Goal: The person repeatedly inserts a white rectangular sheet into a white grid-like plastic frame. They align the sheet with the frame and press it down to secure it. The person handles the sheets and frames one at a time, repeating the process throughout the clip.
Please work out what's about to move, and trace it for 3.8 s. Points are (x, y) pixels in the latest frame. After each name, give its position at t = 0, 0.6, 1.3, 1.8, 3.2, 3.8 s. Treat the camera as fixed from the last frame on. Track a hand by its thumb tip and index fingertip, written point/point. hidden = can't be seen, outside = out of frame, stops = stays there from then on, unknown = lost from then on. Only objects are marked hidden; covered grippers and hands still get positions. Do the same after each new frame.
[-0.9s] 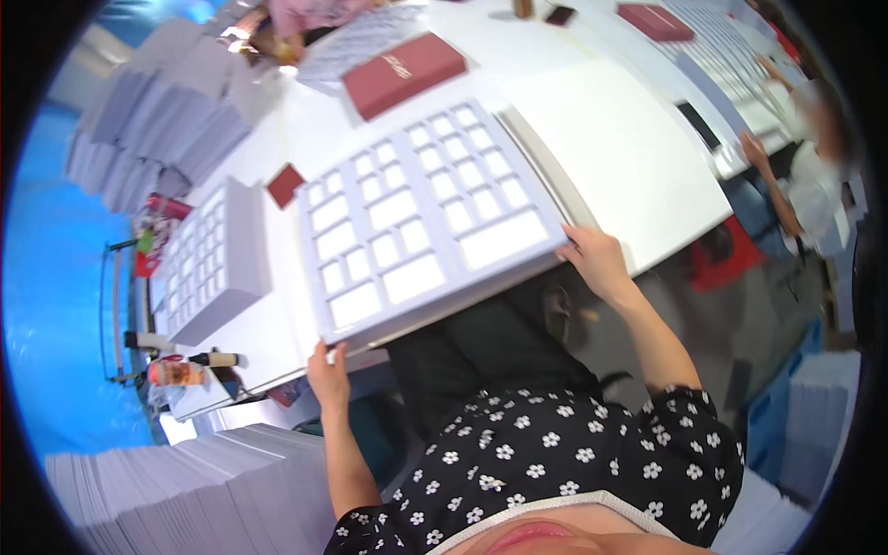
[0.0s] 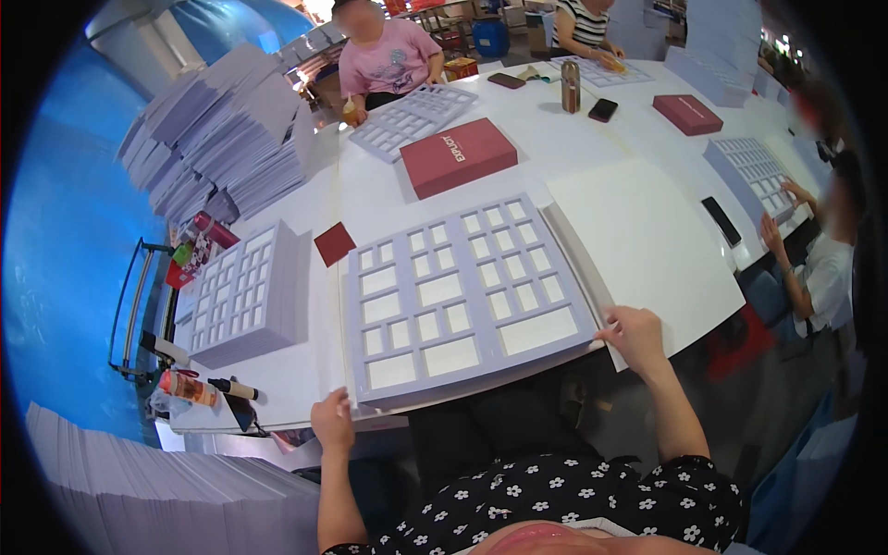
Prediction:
left hand: (349, 396)/(343, 391) (342, 379)/(323, 370) stops
right hand: (597, 332)/(607, 316) (610, 284)/(631, 253) (774, 352)/(757, 241) unknown

